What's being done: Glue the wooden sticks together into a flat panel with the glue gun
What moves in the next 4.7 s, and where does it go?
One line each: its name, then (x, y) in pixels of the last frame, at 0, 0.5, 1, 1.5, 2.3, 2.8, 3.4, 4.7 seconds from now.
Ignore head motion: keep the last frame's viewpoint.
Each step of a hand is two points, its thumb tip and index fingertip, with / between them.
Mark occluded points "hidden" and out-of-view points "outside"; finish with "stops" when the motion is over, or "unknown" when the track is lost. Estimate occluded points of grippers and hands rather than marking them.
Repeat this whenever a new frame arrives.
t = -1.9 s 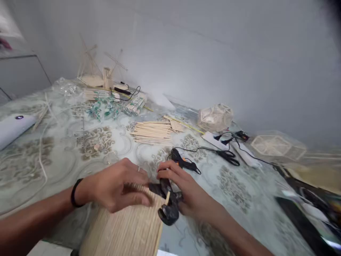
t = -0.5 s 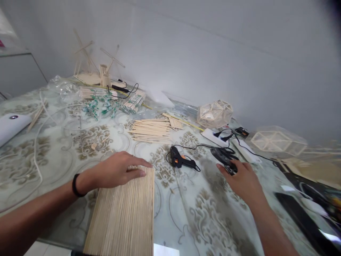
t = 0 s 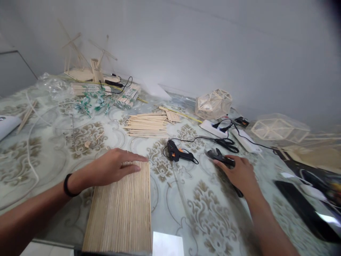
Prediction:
flat panel of wooden sticks: (119, 206) (122, 209) (126, 199) (126, 190) (132, 185) (132, 187) stops
black hot glue gun: (177, 152) (177, 152) (177, 152) (178, 153) (175, 178) (178, 188) (177, 185) (176, 189)
left hand: (140, 167)/(148, 162) (140, 169)/(151, 166) (137, 163)/(147, 156) (137, 155)/(137, 153) (139, 152)/(135, 155) (139, 153)/(141, 151) (139, 153)/(139, 154) (139, 154)/(139, 156)
right hand: (215, 159)/(223, 158) (193, 157)/(191, 156) (173, 165)/(168, 166) (184, 161)/(180, 150) (173, 184)/(179, 189) (175, 195)/(174, 198) (173, 190)/(172, 192) (173, 197)/(175, 198)

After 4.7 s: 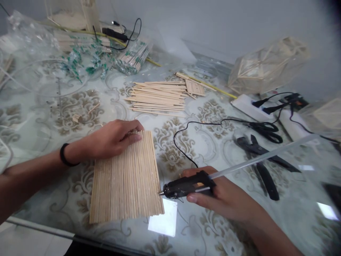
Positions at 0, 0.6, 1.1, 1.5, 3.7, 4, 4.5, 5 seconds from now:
black hot glue gun: (188, 186) (187, 187) (187, 182) (185, 176) (171, 162) (177, 163) (190, 171) (191, 189)
left hand: (140, 136)/(140, 137) (141, 137)/(140, 140) (142, 137)/(140, 140) (142, 136)/(140, 139) (141, 137)/(147, 132) (140, 137)/(147, 133) (140, 136)/(148, 133) (146, 144)/(143, 141)
right hand: (183, 197)/(184, 194) (182, 195)/(187, 194) (181, 189)/(185, 188) (178, 180)/(183, 188) unknown

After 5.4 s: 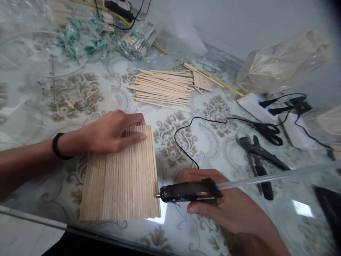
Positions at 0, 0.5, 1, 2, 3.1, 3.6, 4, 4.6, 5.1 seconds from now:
flat panel of wooden sticks: (121, 173) (121, 173) (120, 173) (119, 174) (117, 173) (118, 175) (117, 178) (115, 186) (116, 185)
black hot glue gun: (190, 191) (187, 187) (186, 181) (184, 174) (182, 168) (182, 166) (182, 166) (183, 165) (182, 177)
left hand: (147, 136)/(139, 135) (145, 136)/(139, 134) (146, 136)/(139, 135) (146, 137)/(139, 135) (145, 140)/(140, 135) (145, 143)/(141, 136) (145, 145)/(142, 139) (146, 151)/(143, 145) (147, 151)/(142, 144)
right hand: (185, 207)/(193, 203) (178, 196)/(192, 199) (176, 190)/(186, 195) (175, 181)/(182, 185) (172, 173)/(171, 176) (172, 172)/(169, 168) (172, 172)/(170, 170) (173, 172)/(169, 171) (174, 184)/(178, 192)

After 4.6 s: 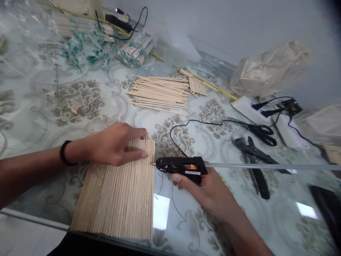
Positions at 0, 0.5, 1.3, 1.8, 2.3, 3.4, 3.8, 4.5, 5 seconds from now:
flat panel of wooden sticks: (117, 187) (117, 186) (117, 185) (118, 185) (118, 186) (116, 192) stops
black hot glue gun: (181, 166) (180, 177) (179, 185) (180, 179) (181, 171) (183, 172) (182, 169) (183, 167) (182, 170)
left hand: (146, 154)/(142, 148) (146, 153)/(142, 147) (147, 153)/(144, 146) (147, 152)/(142, 146) (147, 153)/(143, 147) (148, 158)/(142, 152) stops
right hand: (171, 173)/(168, 172) (172, 184)/(177, 192) (171, 190)/(179, 195) (171, 185)/(176, 187) (172, 175)/(173, 178) (174, 178)/(177, 182) (171, 173)/(171, 174) (173, 172)/(174, 180) (172, 176)/(171, 177)

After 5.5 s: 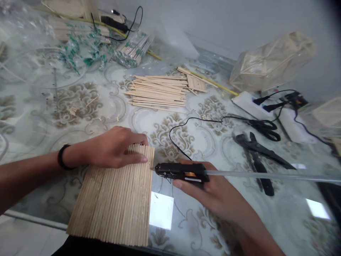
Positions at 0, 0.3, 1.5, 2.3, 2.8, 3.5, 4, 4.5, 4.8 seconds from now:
black hot glue gun: (181, 172) (181, 176) (181, 170) (182, 177) (182, 172) (183, 161) (181, 164) (180, 174) (180, 175)
left hand: (146, 159)/(142, 152) (147, 159)/(143, 153) (146, 157)/(142, 153) (146, 154)/(151, 146) (145, 157)/(152, 148) (146, 162)/(155, 154) (146, 161)/(150, 154) stops
right hand: (172, 178)/(177, 186) (173, 185)/(175, 171) (172, 177)/(174, 181) (175, 187)/(181, 191) (173, 179)/(175, 184) (172, 167)/(180, 182) (171, 168)/(171, 173) (169, 179)/(170, 182) (171, 185)/(171, 172)

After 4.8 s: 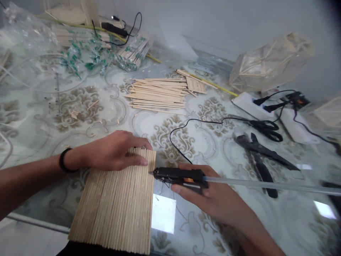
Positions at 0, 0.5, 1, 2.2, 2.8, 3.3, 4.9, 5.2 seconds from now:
flat panel of wooden sticks: (116, 198) (116, 196) (115, 196) (117, 194) (117, 195) (117, 196) hidden (122, 189)
black hot glue gun: (181, 177) (180, 185) (182, 189) (180, 186) (181, 182) (183, 178) (184, 174) (183, 168)
right hand: (172, 187)/(172, 173) (171, 193)/(173, 189) (173, 196)/(181, 196) (172, 193)/(175, 191) (172, 188)/(180, 192) (171, 182)/(180, 187) (176, 181)/(175, 182) (178, 175)/(178, 181)

